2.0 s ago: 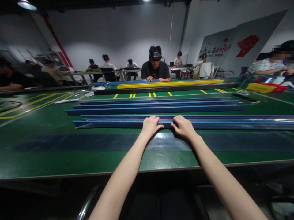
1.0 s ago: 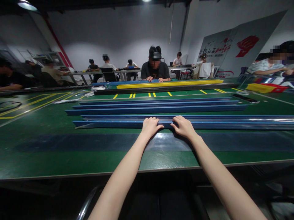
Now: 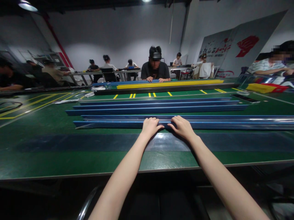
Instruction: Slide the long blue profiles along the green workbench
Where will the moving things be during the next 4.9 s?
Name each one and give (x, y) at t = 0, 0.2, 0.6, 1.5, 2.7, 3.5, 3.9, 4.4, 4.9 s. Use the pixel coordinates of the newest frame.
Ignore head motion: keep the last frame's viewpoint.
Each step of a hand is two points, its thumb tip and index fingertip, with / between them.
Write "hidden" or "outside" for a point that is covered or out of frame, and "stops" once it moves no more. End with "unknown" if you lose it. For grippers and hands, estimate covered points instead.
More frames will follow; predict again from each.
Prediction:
long blue channel profile: (175, 122) (175, 122) (182, 122) (191, 122) (197, 122) (201, 122) stops
right hand: (169, 124)/(171, 124) (169, 123)/(172, 125) (176, 123)/(178, 124) (171, 123)/(174, 123) (170, 124)/(173, 124) (175, 123)/(179, 124) (175, 123)/(178, 124) (175, 123)/(179, 124) (172, 125)/(174, 123)

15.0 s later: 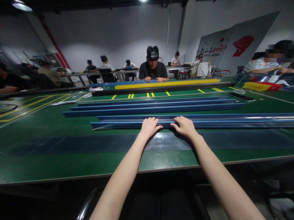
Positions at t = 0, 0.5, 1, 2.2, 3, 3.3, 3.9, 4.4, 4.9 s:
long blue channel profile: (198, 122) (199, 121) (205, 122) (207, 122) (211, 121) (211, 121) (211, 121) (214, 121) (214, 121)
right hand: (171, 124)/(174, 124) (166, 124)/(169, 124) (175, 123)/(177, 124) (169, 123)/(172, 124) (178, 122)/(181, 124) (178, 122)/(181, 124) (169, 123)/(171, 124) (176, 123)/(179, 124) (176, 122)/(179, 124)

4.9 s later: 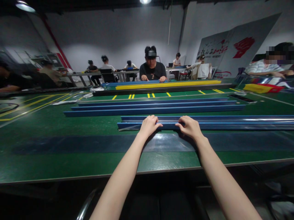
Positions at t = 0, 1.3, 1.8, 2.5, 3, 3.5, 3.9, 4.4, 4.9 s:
left hand: (162, 125)/(157, 124) (160, 125)/(157, 124) (160, 126)/(157, 124) (161, 126)/(157, 124) (161, 127)/(154, 124) (161, 126)/(154, 124) stops

